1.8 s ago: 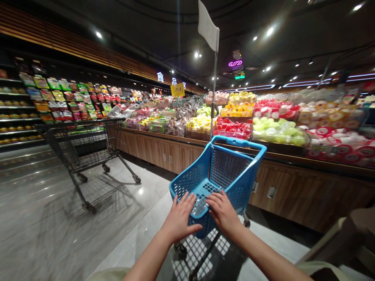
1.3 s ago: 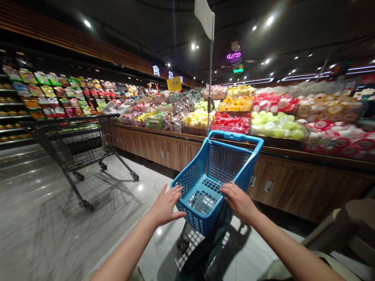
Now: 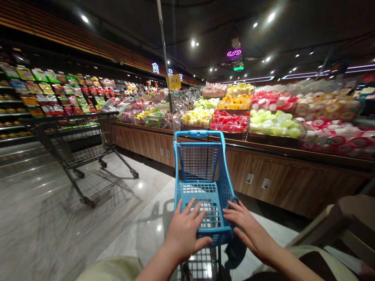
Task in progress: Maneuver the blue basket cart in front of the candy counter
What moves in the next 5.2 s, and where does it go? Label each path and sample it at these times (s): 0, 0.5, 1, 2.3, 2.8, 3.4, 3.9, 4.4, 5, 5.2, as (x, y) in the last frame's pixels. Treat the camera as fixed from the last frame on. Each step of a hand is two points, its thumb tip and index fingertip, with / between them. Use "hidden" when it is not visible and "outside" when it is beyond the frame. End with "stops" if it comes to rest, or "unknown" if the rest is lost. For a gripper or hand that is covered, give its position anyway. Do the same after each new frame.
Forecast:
small blue shopping cart: (201, 186) (199, 181) (186, 178) (188, 179) (187, 179) (190, 179) (190, 178) (193, 178) stops
dark teal cleaning cloth: (236, 242) (234, 238) (225, 221) (218, 225) (230, 243) (220, 237) (219, 242) (218, 247) (221, 246) (227, 243)
left hand: (214, 245)/(208, 212) (213, 241)/(209, 208) (200, 219)/(198, 200) (206, 230)/(200, 220) (213, 232)/(209, 207) (212, 228)/(209, 201) (212, 226)/(205, 192) (202, 207)/(202, 187) (208, 208)/(205, 190) (216, 211)/(211, 194)
right hand: (234, 231)/(224, 218) (223, 195)/(218, 190) (216, 195)/(212, 191) (210, 210)/(205, 197) (223, 200)/(220, 192) (226, 201)/(223, 193) (213, 219)/(206, 207) (211, 219)/(207, 209) (220, 220)/(214, 210) (227, 217)/(222, 208)

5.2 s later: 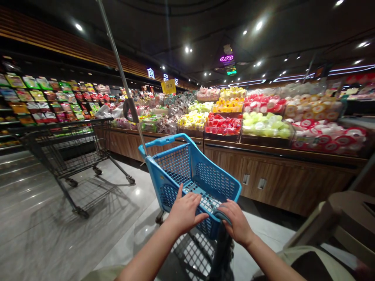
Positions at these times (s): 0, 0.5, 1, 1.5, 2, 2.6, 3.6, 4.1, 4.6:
small blue shopping cart: (189, 181) (183, 187) (178, 190) stops
dark teal cleaning cloth: (223, 247) (226, 252) (222, 242) (235, 232) (214, 235) (213, 244) (218, 202) (199, 233) (253, 227)
left hand: (210, 215)/(206, 197) (213, 232)/(212, 198) (186, 210)/(183, 185) (194, 215)/(191, 188) (188, 208)/(186, 185) (189, 210)/(185, 187) (187, 204)/(183, 187) (177, 202)/(176, 186) (169, 197)/(166, 185)
right hand: (222, 220)/(217, 211) (214, 216)/(212, 205) (226, 205)/(224, 196) (203, 203)/(200, 193) (221, 201)/(218, 190) (205, 205)/(197, 192) (199, 202)/(195, 188) (222, 202)/(214, 191) (218, 198)/(216, 186)

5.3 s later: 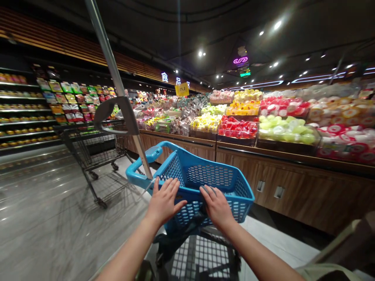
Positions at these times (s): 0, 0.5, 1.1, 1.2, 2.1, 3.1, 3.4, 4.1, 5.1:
small blue shopping cart: (195, 189) (194, 191) (192, 184) (192, 184) (185, 183) (172, 197) stops
dark teal cleaning cloth: (185, 230) (255, 240) (217, 250) (211, 251) (238, 226) (221, 201) (222, 202) (215, 150) (212, 211)
left hand: (187, 200)/(183, 184) (187, 199)/(184, 183) (204, 205)/(199, 192) (200, 206)/(196, 193) (192, 201)/(189, 189) (212, 201)/(204, 189) (211, 193)/(212, 192) (188, 100)/(190, 102) (203, 223)/(203, 194)
right hand: (209, 203)/(200, 188) (242, 203)/(235, 190) (228, 220)/(218, 202) (230, 224)/(218, 207) (231, 207)/(222, 204) (219, 157)/(214, 145) (224, 146)/(219, 143) (244, 83)/(242, 100) (227, 221)/(219, 204)

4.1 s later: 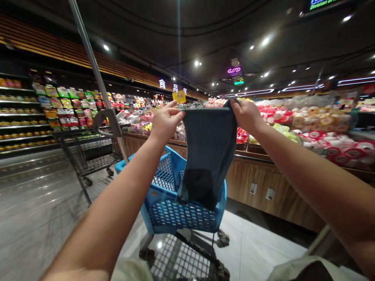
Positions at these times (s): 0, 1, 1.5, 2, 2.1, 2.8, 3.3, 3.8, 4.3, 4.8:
dark teal cleaning cloth: (208, 155) (206, 211) (209, 186) (219, 200) (216, 199) (216, 181) (211, 195) (203, 176) (200, 204) (210, 199)
left hand: (185, 113)/(186, 114) (199, 222)/(198, 195) (189, 173)/(191, 176) (200, 156)/(198, 165) (210, 160)/(209, 168) (211, 182)/(203, 163) (210, 183)/(211, 181) (197, 174)/(198, 172) (184, 183)/(183, 174) (173, 192)/(174, 182)
right hand: (231, 100)/(231, 112) (220, 220)/(214, 205) (229, 173)/(225, 172) (222, 152)/(228, 162) (214, 154)/(221, 167) (213, 154)/(211, 158) (215, 161)/(213, 161) (212, 186)/(203, 170) (197, 207)/(200, 189) (209, 206)/(208, 194)

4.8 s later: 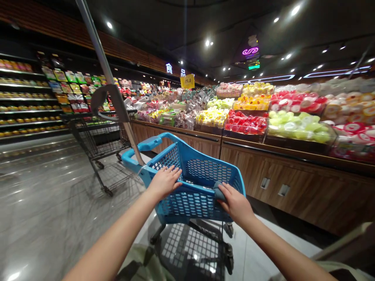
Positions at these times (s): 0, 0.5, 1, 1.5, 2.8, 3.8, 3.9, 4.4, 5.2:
dark teal cleaning cloth: (220, 192) (200, 187) (232, 198) (206, 186) (226, 190) (225, 183) (223, 182) (224, 182) (216, 181)
left hand: (180, 183)/(182, 172) (181, 184)/(183, 176) (188, 187)/(188, 181) (190, 184)/(187, 184) (193, 184)/(190, 185) stops
right hand: (219, 199)/(218, 186) (197, 195)/(197, 183) (233, 197)/(231, 187) (203, 194)/(203, 181) (227, 190)/(224, 183) (225, 186)/(222, 180) (226, 184)/(223, 176) (226, 186)/(220, 180) (214, 184)/(213, 179)

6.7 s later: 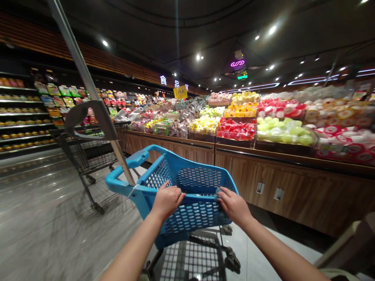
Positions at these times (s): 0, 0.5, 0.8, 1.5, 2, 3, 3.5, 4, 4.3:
small blue shopping cart: (178, 194) (179, 193) (179, 193) (181, 192) (179, 193) (181, 193) (185, 192) (187, 193) (188, 192)
dark teal cleaning cloth: (219, 194) (203, 194) (222, 197) (205, 231) (229, 226) (211, 228) (228, 209) (210, 228) (225, 213)
left hand: (185, 193)/(180, 198) (182, 189)/(180, 195) (183, 189)/(181, 194) (186, 206)/(192, 198) (186, 205)/(193, 196) (177, 203)/(184, 194) (177, 200)/(186, 193) (183, 206)/(188, 196) (183, 208)/(191, 195)
right hand: (220, 198)/(217, 194) (202, 200)/(201, 194) (222, 201)/(220, 197) (209, 237)/(203, 223) (228, 215)/(223, 216) (211, 244)/(207, 236) (225, 215)/(221, 215) (209, 240)/(207, 234) (226, 222)/(222, 217)

